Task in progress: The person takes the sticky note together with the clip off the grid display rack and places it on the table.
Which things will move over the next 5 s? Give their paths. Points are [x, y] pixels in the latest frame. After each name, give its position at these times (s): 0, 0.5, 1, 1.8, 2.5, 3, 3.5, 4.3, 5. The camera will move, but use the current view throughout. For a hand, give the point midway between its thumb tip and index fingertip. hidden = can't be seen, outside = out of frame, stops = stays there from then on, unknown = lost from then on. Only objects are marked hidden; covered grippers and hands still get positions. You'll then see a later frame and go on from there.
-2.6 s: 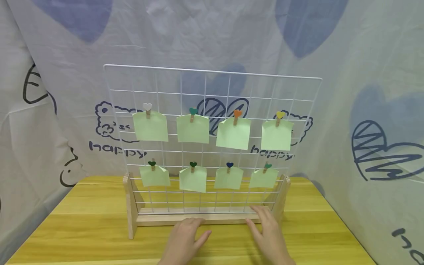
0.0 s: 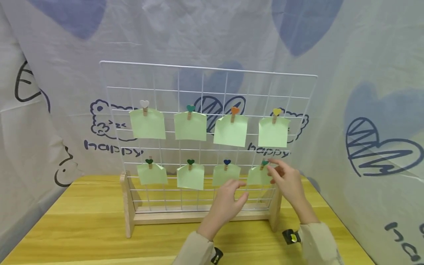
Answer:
light green sticky note: [259, 176] [259, 176] [259, 176] [259, 176] [262, 179] [263, 181] [264, 181] [262, 187] [258, 195]
teal heart wooden clip: [264, 164] [264, 164] [264, 164] [264, 165] [264, 164] [267, 164] [270, 162] [276, 167] [273, 181]
left hand: [244, 186] [250, 180] [253, 177] [253, 176] [252, 176] [251, 177] [250, 179] [249, 184] [245, 192]
right hand: [263, 162] [260, 159] [259, 159] [260, 160] [261, 161] [265, 161] [268, 158] [272, 162] [270, 176]

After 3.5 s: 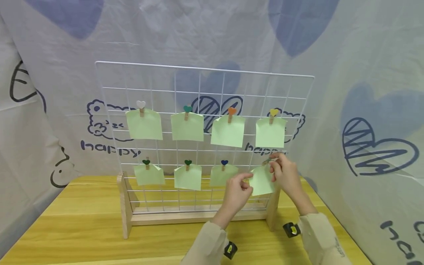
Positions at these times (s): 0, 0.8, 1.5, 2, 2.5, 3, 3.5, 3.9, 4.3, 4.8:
light green sticky note: [262, 181] [259, 187] [255, 195] [256, 202] [257, 208] [259, 214] [261, 219] [261, 225] [263, 229] [265, 234]
teal heart wooden clip: [268, 162] [273, 168] [270, 182] [269, 188] [269, 194] [271, 204] [275, 211] [276, 216] [277, 221] [279, 227]
left hand: [248, 179] [246, 185] [243, 192] [243, 198] [244, 203] [246, 209] [248, 213] [248, 219] [250, 224] [252, 228]
right hand: [266, 158] [269, 162] [267, 177] [266, 184] [267, 190] [268, 197] [271, 204] [273, 209] [273, 214] [275, 219]

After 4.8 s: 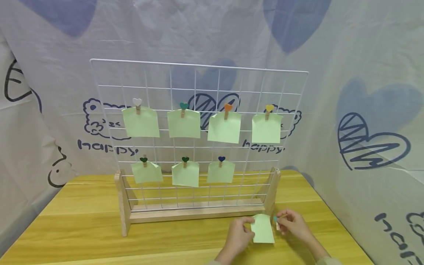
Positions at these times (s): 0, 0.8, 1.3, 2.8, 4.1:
light green sticky note: [262, 229] [267, 236] [269, 238] [268, 242] [266, 242]
teal heart wooden clip: [276, 222] [279, 228] [280, 229] [279, 234] [280, 234]
left hand: [250, 224] [255, 229] [256, 232] [254, 232] [243, 215]
right hand: [272, 214] [273, 221] [274, 223] [275, 222] [258, 204]

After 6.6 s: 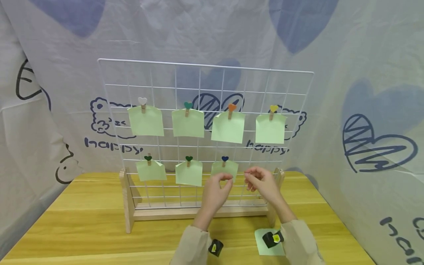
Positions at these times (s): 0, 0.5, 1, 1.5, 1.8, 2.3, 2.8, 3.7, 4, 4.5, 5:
light green sticky note: [225, 170] [225, 170] [225, 170] [225, 170] [225, 170] [223, 173] [224, 174] [225, 175] [225, 175] [225, 177] [224, 181]
dark blue heart wooden clip: [225, 160] [225, 160] [225, 160] [225, 160] [225, 160] [225, 160] [225, 160] [225, 159] [229, 156] [231, 158] [233, 163]
left hand: [230, 176] [225, 171] [216, 167] [215, 168] [215, 169] [215, 172] [216, 173] [215, 173] [215, 174] [214, 176] [213, 179]
right hand: [242, 172] [239, 165] [230, 159] [225, 155] [222, 155] [221, 155] [221, 156] [223, 156] [225, 153] [228, 153] [231, 159]

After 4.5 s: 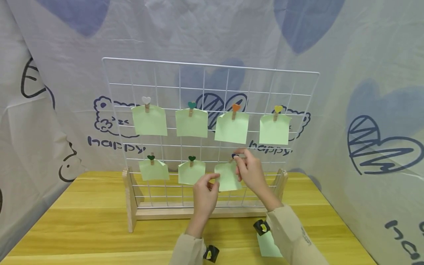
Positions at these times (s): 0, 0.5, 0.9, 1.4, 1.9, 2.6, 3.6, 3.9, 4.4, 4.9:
light green sticky note: [228, 177] [227, 181] [227, 184] [228, 187] [229, 193] [231, 200] [232, 209] [233, 211] [234, 216] [236, 222]
dark blue heart wooden clip: [235, 158] [236, 163] [237, 167] [241, 171] [242, 178] [245, 186] [248, 198] [249, 201] [250, 212] [252, 219]
left hand: [217, 177] [216, 179] [215, 181] [216, 186] [219, 191] [219, 197] [221, 206] [222, 208] [224, 212] [227, 218]
right hand: [231, 154] [234, 159] [235, 163] [238, 167] [241, 173] [243, 181] [246, 193] [247, 197] [248, 205] [249, 211]

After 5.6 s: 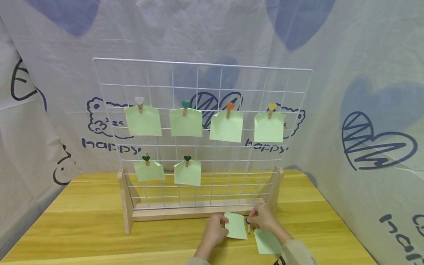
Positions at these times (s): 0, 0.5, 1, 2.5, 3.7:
left hand: [225, 222] [226, 224] [225, 224] [209, 200] [189, 184]
right hand: [245, 215] [246, 218] [246, 220] [228, 195] [205, 171]

